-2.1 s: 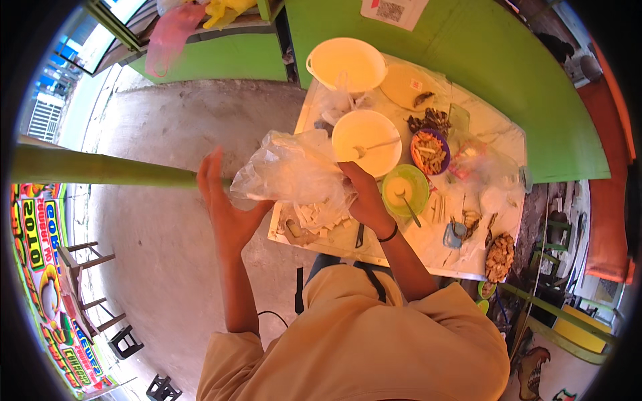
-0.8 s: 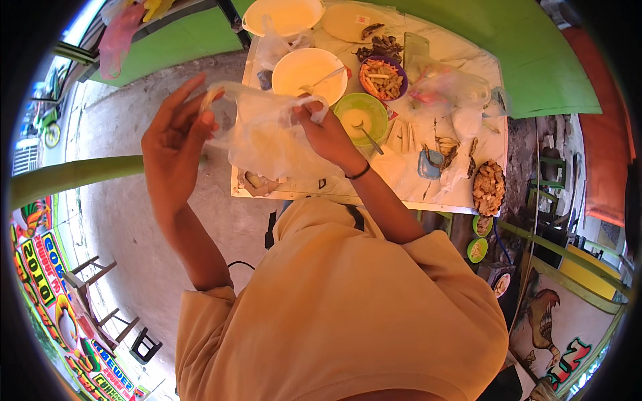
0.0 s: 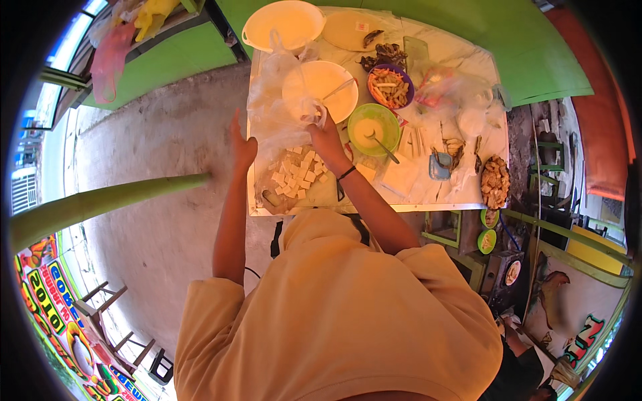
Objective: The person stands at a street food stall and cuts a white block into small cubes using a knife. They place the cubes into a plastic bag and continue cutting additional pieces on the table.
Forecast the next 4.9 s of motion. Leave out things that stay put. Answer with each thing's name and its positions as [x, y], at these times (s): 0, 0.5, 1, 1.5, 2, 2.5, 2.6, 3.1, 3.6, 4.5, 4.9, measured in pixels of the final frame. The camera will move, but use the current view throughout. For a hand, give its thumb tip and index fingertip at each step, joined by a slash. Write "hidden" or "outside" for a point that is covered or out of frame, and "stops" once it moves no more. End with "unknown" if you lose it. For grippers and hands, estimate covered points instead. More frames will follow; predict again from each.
clear plastic bag of round wrappers: [281, 105] [248, 110] [270, 109] [264, 117] stops
large white block: [400, 176] [400, 176] [400, 176] [400, 176] [402, 171] [396, 174] [400, 177] [434, 129] [440, 127] stops
left hand: [259, 134]/[233, 111] [232, 107]/[220, 90] [262, 109]/[260, 106] [253, 112]/[248, 110] [223, 142]/[223, 144] [235, 131]/[231, 129] [238, 133]/[236, 131] [236, 134]/[237, 136] [232, 133]/[230, 135] [276, 155]/[277, 155] [354, 190]/[344, 175]
right hand: [310, 126]/[312, 103] [289, 118]/[286, 116] [328, 164]/[331, 154] [360, 182]/[372, 172] [387, 181]/[415, 186] [387, 183]/[396, 186] [394, 186]/[402, 186] [436, 131]/[439, 131] [409, 168]/[412, 167] [361, 183]/[373, 174] [359, 193]/[370, 178]

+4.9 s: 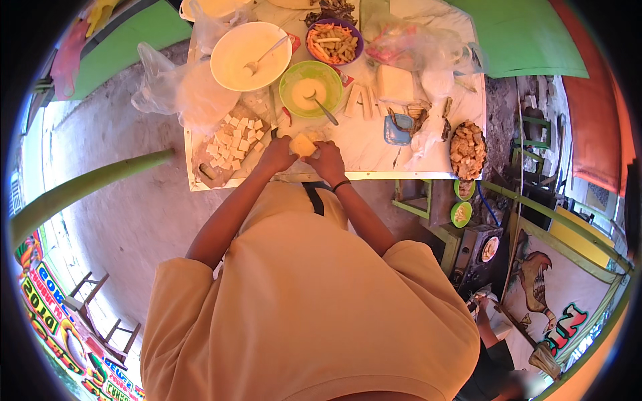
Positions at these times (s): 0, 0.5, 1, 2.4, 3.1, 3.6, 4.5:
clear plastic bag of round wrappers: [191, 92] [191, 92] [191, 92] [191, 92] [211, 97] [205, 95] [210, 93]
left hand: [298, 157]/[289, 141] [297, 162]/[294, 145] [299, 158]/[299, 143] [172, 95]/[178, 94] [183, 81]/[193, 75] [189, 83]/[199, 78] [204, 85]/[203, 77]
right hand: [303, 160]/[317, 143] [306, 166]/[317, 149] [311, 161]/[318, 145] [326, 146]/[329, 146] [234, 127]/[234, 118] [201, 122]/[207, 88] [202, 111]/[215, 96]

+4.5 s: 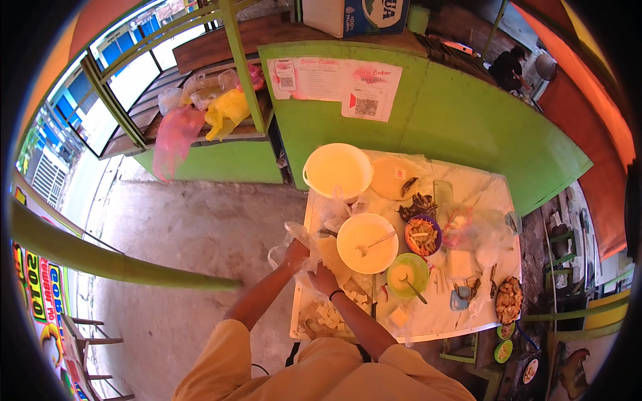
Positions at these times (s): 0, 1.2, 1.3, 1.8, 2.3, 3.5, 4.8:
clear plastic bag of round wrappers: [313, 256] [306, 264] [307, 265] [324, 252] [326, 256] [319, 262] [322, 263]
left hand: [312, 248]/[311, 241] [299, 255]/[304, 246] [301, 260]/[304, 249] [312, 272]/[308, 265] [318, 264]/[312, 262] [315, 265]/[314, 265] [311, 256]/[308, 255]
right hand: [308, 272]/[319, 261] [314, 292]/[310, 282] [291, 295]/[288, 291] [324, 246]/[331, 227] [316, 256]/[317, 262] [315, 258]/[323, 254] [319, 260]/[323, 268]

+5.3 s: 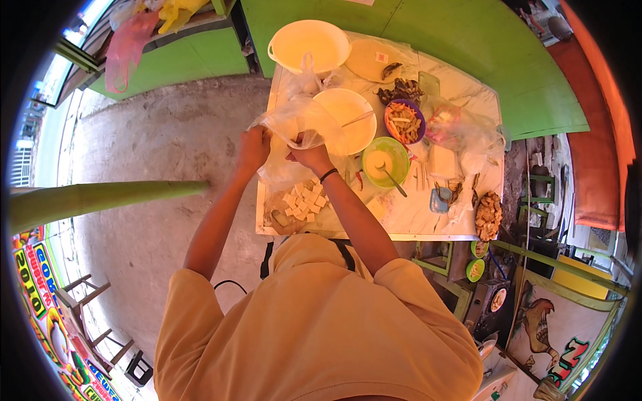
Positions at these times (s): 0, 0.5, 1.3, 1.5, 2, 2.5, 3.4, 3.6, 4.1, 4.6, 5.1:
clear plastic bag of round wrappers: [291, 142] [292, 150] [289, 152] [293, 156] [292, 155] [290, 148] [292, 174] [294, 171] [284, 165] [294, 167] [301, 175]
left hand: [270, 133]/[266, 133] [279, 147]/[276, 133] [265, 144]/[263, 134] [282, 147]/[278, 136] [279, 148]/[272, 132] [264, 147]/[254, 127] [285, 154]/[281, 141] [277, 149]/[274, 138] [257, 153]/[256, 138] [270, 167]/[269, 151] [291, 156]/[285, 146]
right hand: [285, 142]/[292, 149] [280, 141]/[289, 141] [285, 148]/[289, 145] [284, 146]/[293, 133] [283, 155]/[291, 144] [294, 156]/[301, 145] [284, 163]/[289, 152] [281, 162]/[287, 153] [299, 155]/[302, 151] [302, 165]/[300, 148] [296, 160]/[304, 154]

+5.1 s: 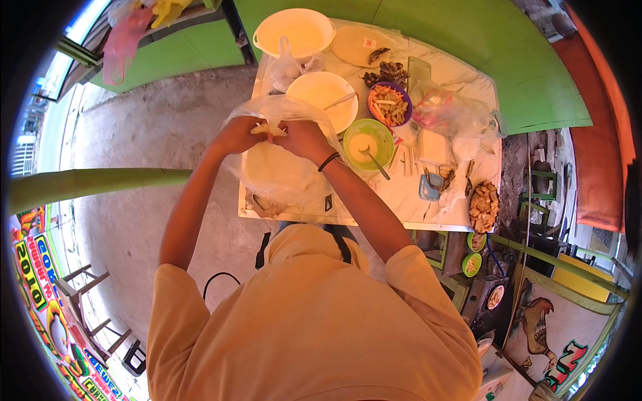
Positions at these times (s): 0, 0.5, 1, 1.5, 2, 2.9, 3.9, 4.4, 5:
clear plastic bag of round wrappers: [279, 155] [274, 155] [282, 153] [278, 152] [285, 152] [283, 153] [268, 155] [255, 155] [261, 154]
left hand: [268, 137]/[264, 128] [256, 141]/[255, 127] [273, 137]/[277, 125] [257, 136]/[260, 125] [276, 137]/[283, 123] [274, 136]/[276, 125] [255, 141]/[255, 129] [223, 148]/[224, 139] [251, 130]/[249, 131]
right hand: [273, 141]/[282, 136] [279, 141]/[286, 138] [273, 138]/[276, 131] [291, 138]/[291, 134] [283, 142]/[283, 133] [282, 139]/[284, 128] [273, 140]/[274, 128] [258, 148]/[260, 144] [255, 139]/[260, 134]

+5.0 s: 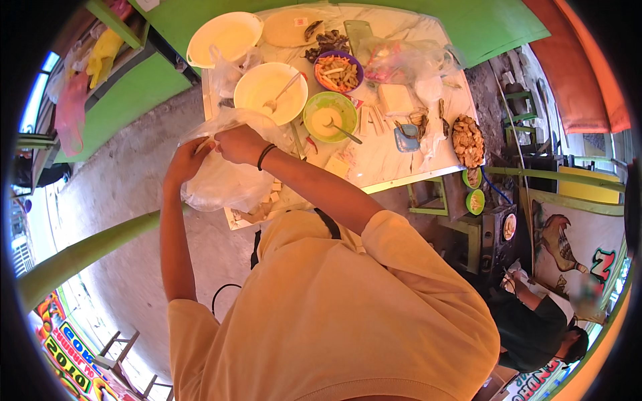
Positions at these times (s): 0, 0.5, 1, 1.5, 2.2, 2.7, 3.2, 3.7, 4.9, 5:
clear plastic bag of round wrappers: [229, 163] [229, 160] [236, 157] [236, 157] [239, 154] [231, 156] [227, 157] [205, 159] [369, 14] [367, 18]
left hand: [212, 144]/[210, 146] [202, 147]/[203, 142] [214, 148]/[215, 137] [225, 145]/[221, 135] [224, 137]/[222, 129] [212, 143]/[207, 113] [204, 149]/[197, 131] [178, 156]/[170, 141] [349, 17]/[336, 1] [349, 24]/[340, 7]
right hand: [218, 152]/[221, 145] [218, 146]/[220, 142] [225, 151]/[224, 146] [239, 148]/[240, 142] [232, 142]/[231, 130] [244, 141]/[243, 150] [246, 179]/[248, 162] [228, 137]/[233, 139] [387, 20]/[385, 19] [383, 22]/[382, 21]

